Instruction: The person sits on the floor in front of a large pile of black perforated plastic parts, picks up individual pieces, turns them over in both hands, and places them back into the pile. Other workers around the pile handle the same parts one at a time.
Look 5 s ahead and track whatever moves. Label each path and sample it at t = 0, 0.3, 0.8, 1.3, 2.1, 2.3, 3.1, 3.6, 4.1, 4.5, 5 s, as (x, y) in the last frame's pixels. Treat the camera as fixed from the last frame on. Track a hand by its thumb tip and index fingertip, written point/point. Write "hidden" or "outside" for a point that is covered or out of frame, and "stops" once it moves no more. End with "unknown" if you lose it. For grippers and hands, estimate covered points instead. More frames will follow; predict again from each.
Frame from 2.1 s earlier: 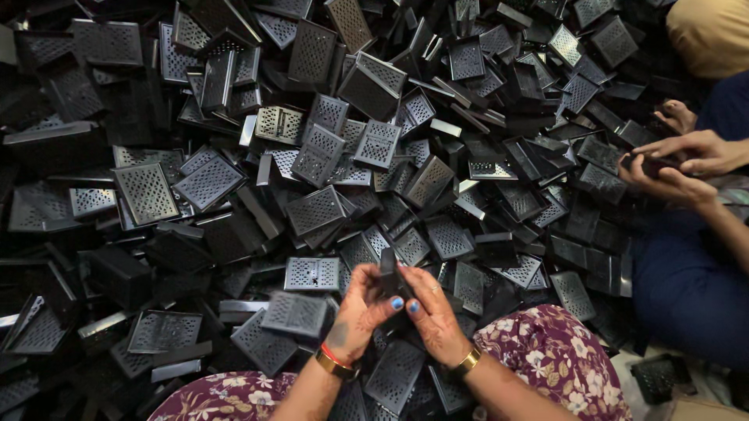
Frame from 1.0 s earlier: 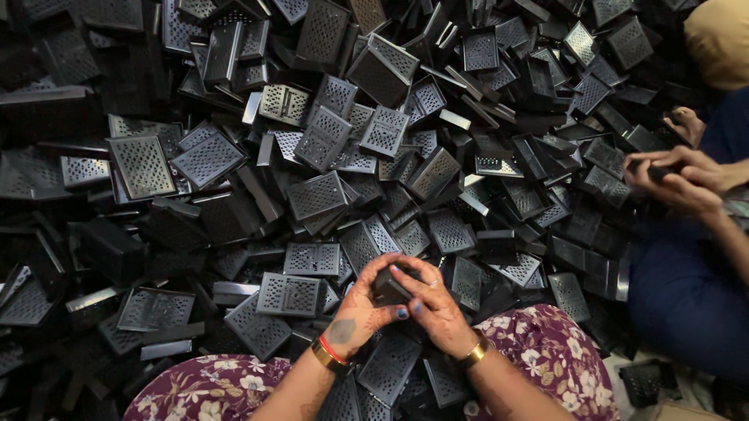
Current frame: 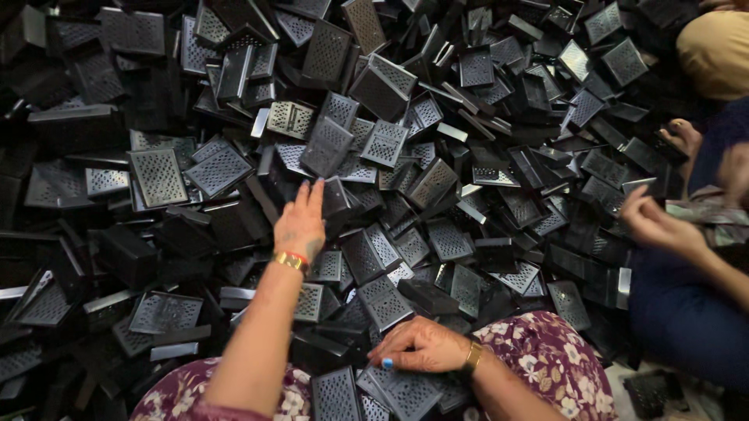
black perforated plastic shell: (331, 199) (320, 208) (275, 164) (405, 284) (387, 281) (384, 284) (420, 286) hidden hidden hidden hidden
left hand: (324, 222)/(318, 180) (331, 232)/(299, 196) (303, 185)/(258, 161) (392, 310)/(379, 259) (382, 297)/(372, 266) (379, 294)/(364, 262) (296, 217)/(287, 207) (318, 301)/(310, 261) outside outside (343, 220)/(334, 211)
right hand: (386, 363)/(377, 363) (413, 324)/(398, 323) (422, 294)/(406, 294) (446, 281)/(411, 274) (394, 321)/(402, 274) (403, 320)/(401, 282) (391, 322)/(382, 309) (411, 293)/(400, 284) (419, 282)/(412, 275) (440, 268)/(433, 262) (427, 288)/(419, 284)

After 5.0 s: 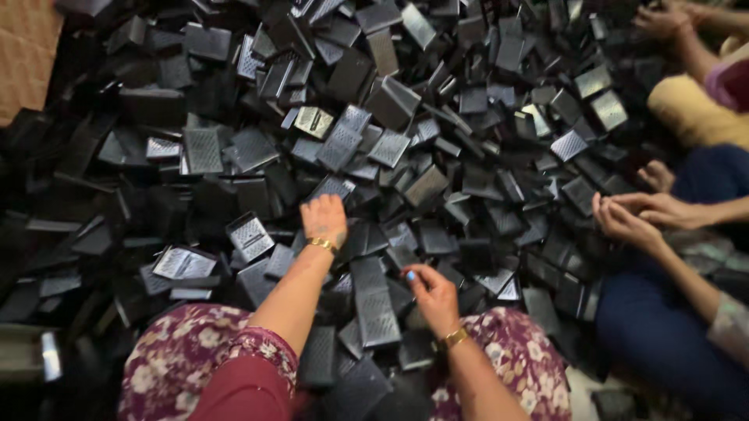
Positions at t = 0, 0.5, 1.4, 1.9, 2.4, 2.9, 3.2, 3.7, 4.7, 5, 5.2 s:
black perforated plastic lid: (331, 192) (407, 259) (396, 280) (411, 268) (388, 284) (381, 319) (362, 323) (359, 387) hidden hidden hidden
black plastic tray: hidden hidden hidden (345, 240) (375, 284) (372, 320) (356, 326) (356, 390) hidden hidden hidden
black perforated plastic case: hidden hidden hidden hidden hidden hidden hidden hidden (366, 267) (375, 350) hidden
left hand: (345, 205)/(338, 196) (397, 269)/(404, 256) (349, 246)/(349, 226) (329, 244)/(334, 231) (388, 314)/(370, 259) (376, 344)/(361, 286) (344, 317)/(350, 300) (332, 364)/(337, 335) (369, 255)/(370, 241) (371, 298)/(389, 281) (368, 256)/(373, 234)
right hand: (410, 272)/(404, 269) (410, 267)/(409, 238) (405, 281)/(396, 246) (433, 258)/(404, 252) (400, 313)/(397, 270) (391, 349)/(389, 305) (369, 371)/(382, 327) (422, 321)/(413, 312) (405, 270)/(401, 268) (425, 255)/(436, 224) (423, 256)/(436, 240)

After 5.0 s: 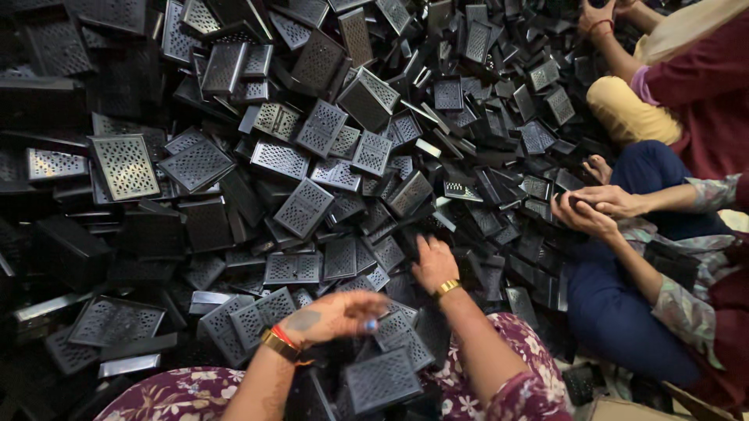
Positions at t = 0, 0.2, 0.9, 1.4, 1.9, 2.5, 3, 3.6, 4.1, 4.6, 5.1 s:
black perforated plastic shell: hidden (418, 245) (388, 305) (382, 293) (388, 301) (392, 299) (390, 301) (380, 295) (374, 340) hidden hidden
left hand: (370, 324)/(383, 299) (363, 279)/(360, 249) (356, 287)/(386, 258) (360, 291)/(365, 249) (370, 319)/(385, 266) (380, 320)/(387, 267) (369, 315)/(382, 261) (357, 285)/(369, 259) (377, 315)/(386, 309) (355, 277)/(361, 250) (317, 263)/(352, 245)
right hand: (409, 262)/(418, 229) (411, 266)/(421, 246) (387, 327)/(410, 271) (414, 329)/(416, 282) (399, 332)/(398, 296) (406, 333)/(398, 301) (407, 329)/(399, 297) (389, 324)/(396, 282) (427, 290)/(412, 282) (463, 222)/(463, 212) (448, 201)/(454, 193)

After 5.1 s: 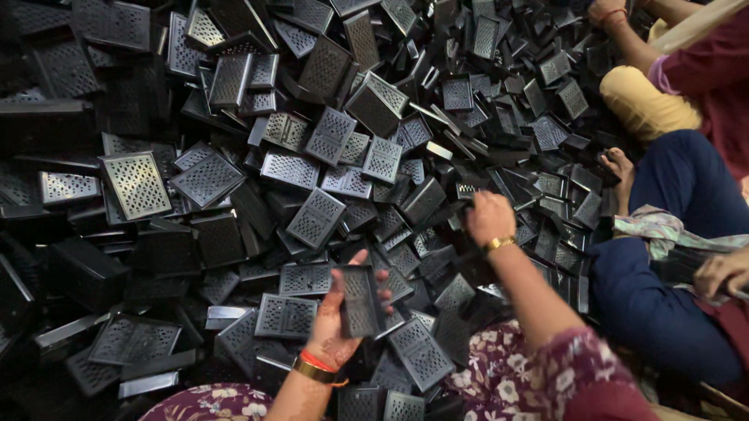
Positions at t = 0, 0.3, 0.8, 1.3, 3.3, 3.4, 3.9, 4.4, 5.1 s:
black perforated plastic cover: (287, 317) (287, 317) (287, 317) (287, 317) (287, 317) (287, 317) (293, 309) (391, 370) hidden
black perforated plastic tray: (359, 301) (353, 292) (338, 284) hidden hidden hidden hidden hidden hidden
black perforated plastic lid: hidden hidden (519, 287) (483, 277) (468, 281) (467, 279) (455, 288) (421, 350) (412, 289)
left hand: (333, 274)/(367, 253) (314, 265)/(355, 243) (298, 261)/(335, 236) outside/(56, 401) unknown
right hand: (463, 203)/(469, 195) (475, 185)/(481, 185) (516, 271)/(493, 268) (498, 288)/(481, 253) (495, 263)/(460, 252) (495, 259)/(458, 250) (483, 275)/(437, 270) (435, 378)/(417, 343) (421, 300)/(415, 284)

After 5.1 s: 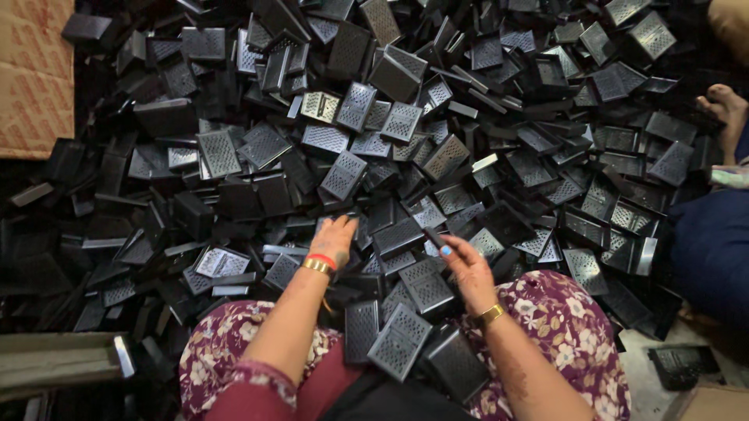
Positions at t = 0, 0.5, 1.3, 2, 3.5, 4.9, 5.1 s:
black perforated plastic lid: (434, 240) (425, 246) (418, 268) (405, 272) hidden hidden hidden
black plastic tray: hidden (346, 232) (409, 270) (405, 279) hidden hidden hidden
black perforated plastic case: hidden hidden hidden hidden (430, 264) (414, 259) (413, 261)
left hand: (343, 237)/(360, 213) (361, 245)/(350, 215) (416, 300)/(407, 242) (393, 286)/(388, 267) (432, 270)/(427, 251) (422, 285)/(404, 230) (409, 269)/(393, 244)
right hand: (442, 249)/(439, 236) (439, 256)/(429, 242) (438, 294)/(424, 271) (438, 282)/(429, 263) (450, 273)/(439, 259) (435, 286)/(427, 253) (432, 276)/(435, 247)

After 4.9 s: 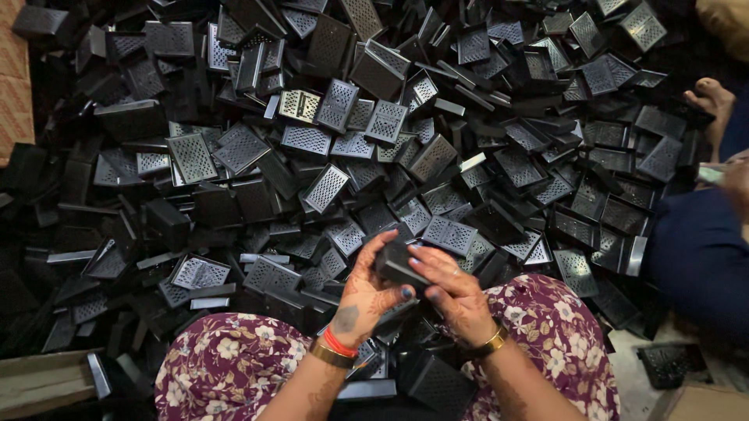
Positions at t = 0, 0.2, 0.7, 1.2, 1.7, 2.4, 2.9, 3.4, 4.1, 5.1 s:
black perforated plastic case: (401, 264) (401, 265) (446, 388) hidden hidden hidden hidden hidden hidden hidden
black perforated plastic lid: hidden hidden hidden (444, 236) (459, 230) (392, 267) (394, 268) (416, 260) hidden hidden
black plastic tray: hidden hidden hidden hidden (403, 188) (375, 264) (386, 270) (416, 265) hidden hidden
left hand: (409, 293)/(391, 236) (397, 276)/(380, 249) (365, 236)/(364, 219) (415, 262)/(417, 251) (410, 211)/(403, 196) (377, 276)/(378, 237) (387, 293)/(392, 234) (403, 271)/(397, 248) (369, 224)/(366, 215) (318, 223)/(318, 201)
right hand: (423, 295)/(414, 261) (420, 283)/(422, 253) (435, 262)/(411, 258) (434, 257)/(446, 223) (474, 234)/(459, 226) (415, 290)/(404, 264) (409, 293)/(398, 268) (437, 270)/(441, 251) (435, 171)/(422, 151) (395, 174)/(387, 157)

